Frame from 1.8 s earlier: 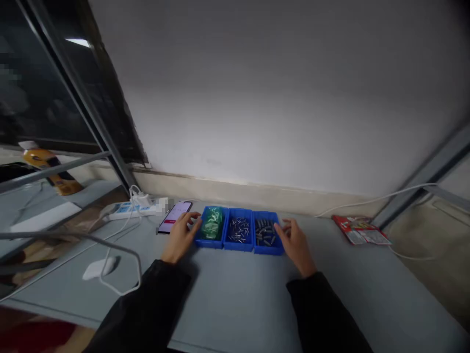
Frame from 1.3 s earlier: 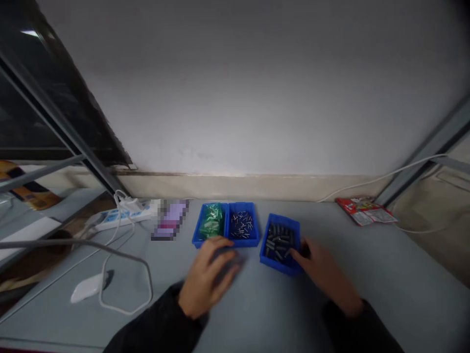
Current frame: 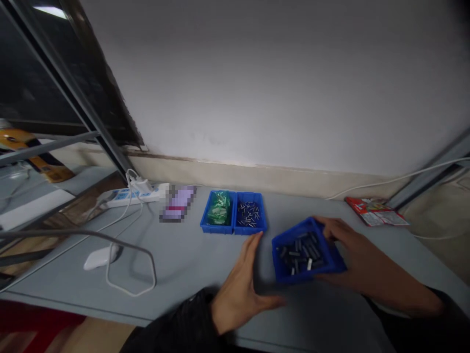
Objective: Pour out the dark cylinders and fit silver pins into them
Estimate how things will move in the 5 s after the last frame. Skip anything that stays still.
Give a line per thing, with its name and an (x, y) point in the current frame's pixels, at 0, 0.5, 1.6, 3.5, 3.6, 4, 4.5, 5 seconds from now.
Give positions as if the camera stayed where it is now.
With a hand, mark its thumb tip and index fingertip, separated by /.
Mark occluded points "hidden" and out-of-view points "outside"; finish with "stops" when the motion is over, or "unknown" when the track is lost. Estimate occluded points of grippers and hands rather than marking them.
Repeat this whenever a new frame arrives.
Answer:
blue plastic bin: (305, 251) (288, 253) (300, 202) (282, 216) stops
pile of dark cylinders: (301, 255) (269, 265) (268, 269) (268, 268) (268, 268) (266, 268) (263, 267) (262, 261)
left hand: (286, 308)/(260, 233) (286, 297)/(263, 233) (290, 321)/(296, 274) (275, 291)/(280, 272) (274, 291)/(279, 272) (273, 288)/(279, 270) (273, 287)/(274, 273) (269, 278)/(272, 273)
right hand: (318, 271)/(327, 247) (286, 270)/(275, 240) (292, 209)/(318, 195) unknown

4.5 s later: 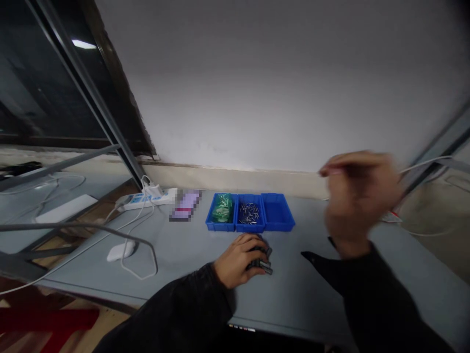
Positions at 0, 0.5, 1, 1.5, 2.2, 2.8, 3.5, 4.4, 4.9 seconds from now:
pile of dark cylinders: (261, 260) (260, 254) (246, 257) stops
dark cylinder: hidden hidden (247, 221) (242, 224) (244, 223) (247, 226) (247, 225) (276, 209) (276, 209)
left hand: (269, 276)/(270, 264) (266, 268)/(269, 264) (248, 223)/(250, 220) (245, 226)/(244, 225) (243, 224)/(244, 224) (246, 228)/(246, 225) (246, 228)/(249, 225) (239, 238)/(241, 236) (238, 243)/(241, 241)

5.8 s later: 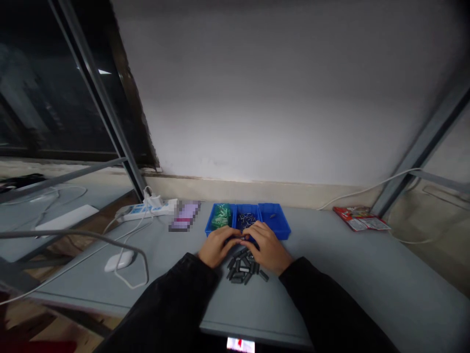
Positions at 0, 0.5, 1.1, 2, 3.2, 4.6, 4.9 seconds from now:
pile of dark cylinders: (245, 266) (245, 266) (245, 266) (245, 266) (245, 266) (257, 267) (249, 266)
right hand: (244, 242)/(243, 240) (246, 237)/(242, 238) (246, 237)/(242, 238) (254, 225)/(252, 226) (273, 215)/(275, 220) (271, 220)/(271, 212) (273, 213)/(270, 210)

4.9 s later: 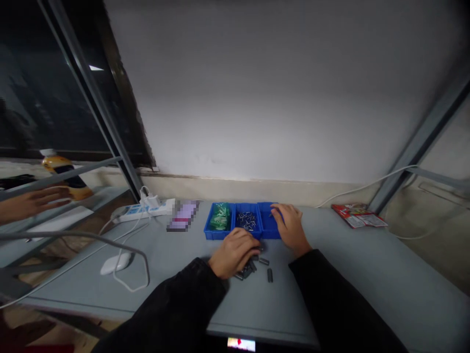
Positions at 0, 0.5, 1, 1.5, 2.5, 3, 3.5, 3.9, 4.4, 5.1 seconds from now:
dark cylinder: hidden (243, 234) (247, 230) (245, 229) (243, 228) (244, 230) (246, 229) (273, 213) hidden hidden
left hand: (259, 252)/(262, 249) (246, 235)/(246, 235) (244, 233)/(246, 229) (244, 233)/(246, 228) (242, 230)/(242, 226) (243, 230)/(244, 228) (243, 231)/(245, 228) (267, 273)/(269, 261) (276, 282)/(272, 275) (249, 241)/(250, 239)
right hand: (273, 211)/(270, 208) (248, 234)/(248, 237) (252, 230)/(249, 230) (251, 229)/(249, 236) (248, 231)/(245, 225) (248, 231)/(245, 229) (252, 227)/(247, 227) (278, 209)/(276, 209) (276, 211)/(272, 207) (256, 226)/(258, 235)

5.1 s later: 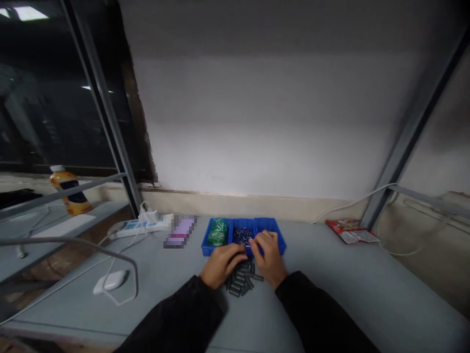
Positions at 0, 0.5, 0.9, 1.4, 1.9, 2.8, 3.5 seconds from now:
dark cylinder: hidden (241, 250) (243, 247) (248, 241) (245, 245) stops
left hand: (246, 255)/(248, 253) (245, 253)/(244, 252) (245, 249)/(247, 247) stops
right hand: (253, 239)/(256, 249) (244, 251)/(246, 256) (248, 245)/(246, 249) (252, 243)/(247, 243) (250, 245)/(246, 247) (249, 246)/(247, 249) (250, 246)/(246, 245)

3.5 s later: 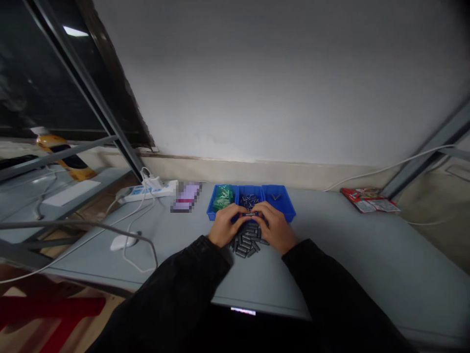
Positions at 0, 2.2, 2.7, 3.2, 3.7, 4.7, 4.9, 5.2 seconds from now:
right hand: (255, 216)/(251, 214) (272, 198)/(272, 196) (264, 204)/(264, 198) (273, 196)/(270, 191) (280, 195)/(275, 200) (255, 216)/(254, 220) (249, 221)/(250, 224) (247, 226)/(249, 223)

